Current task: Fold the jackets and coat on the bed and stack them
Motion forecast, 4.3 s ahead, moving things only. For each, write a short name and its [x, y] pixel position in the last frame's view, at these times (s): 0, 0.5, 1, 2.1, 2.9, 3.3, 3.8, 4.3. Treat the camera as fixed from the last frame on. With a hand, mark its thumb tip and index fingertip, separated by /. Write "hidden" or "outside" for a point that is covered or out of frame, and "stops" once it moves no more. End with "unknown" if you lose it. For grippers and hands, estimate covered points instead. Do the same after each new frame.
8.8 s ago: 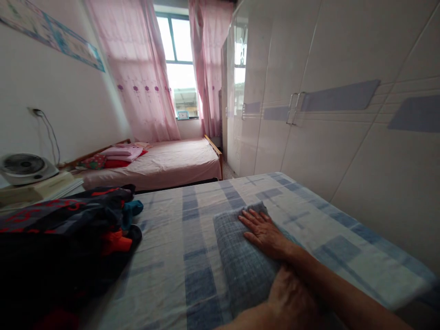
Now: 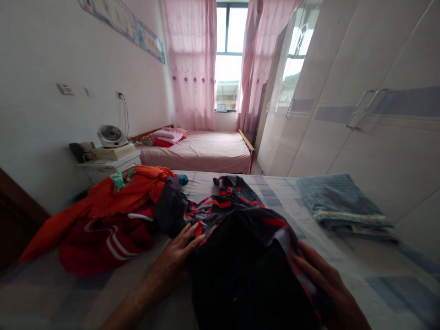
black jacket with red and grey print: [244, 252] [248, 240] [251, 230] [248, 234] [289, 212] [239, 239] [231, 244] [246, 213]

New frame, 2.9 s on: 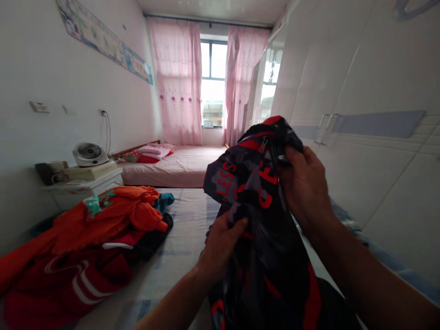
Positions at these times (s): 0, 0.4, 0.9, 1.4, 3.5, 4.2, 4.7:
black jacket with red and grey print: [265, 229] [225, 261] [218, 267] [232, 232] [237, 239] [239, 245] [241, 249]
left hand: [245, 216]/[248, 209] [173, 212]/[174, 206] [165, 252]/[164, 257] [170, 176]/[173, 172] [166, 180]/[169, 175] [180, 318]/[199, 278] [187, 323]/[202, 301]
right hand: [290, 145]/[289, 150] [270, 206]/[270, 211] [251, 229]/[251, 217] [291, 186]/[292, 183] unknown

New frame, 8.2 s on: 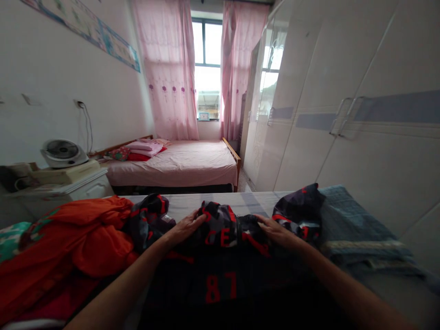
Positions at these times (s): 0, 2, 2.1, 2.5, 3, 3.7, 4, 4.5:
black jacket with red and grey print: [237, 280] [246, 276] [244, 275] [247, 289] [246, 300] [241, 309] [237, 311] [236, 287]
right hand: [256, 224]/[250, 224] [295, 250]/[282, 244] [295, 279]/[274, 269] [322, 266]/[314, 258] [297, 261]/[281, 247] [302, 259]/[291, 253] [276, 250]/[269, 237] [257, 266]/[250, 254]

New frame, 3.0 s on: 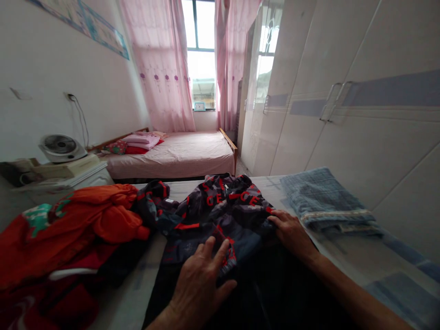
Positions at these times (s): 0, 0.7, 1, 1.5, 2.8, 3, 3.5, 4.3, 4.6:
black jacket with red and grey print: [237, 257] [233, 263] [229, 263] [229, 250] [236, 255] [233, 253] [235, 251] [234, 251] [234, 242]
left hand: [226, 278]/[226, 241] [185, 275]/[188, 256] [155, 229]/[155, 218] [157, 186]/[151, 183] [197, 208]/[203, 203] [201, 200]/[200, 197] [185, 244]/[191, 228] [160, 235]/[169, 228] [212, 235]/[216, 221]
right hand: [280, 228]/[268, 219] [285, 227]/[276, 224] [263, 220]/[258, 211] [248, 235]/[242, 227] [274, 257]/[266, 251] [272, 228]/[263, 226] [272, 234]/[269, 229] [272, 233]/[269, 225] [257, 243]/[254, 245]

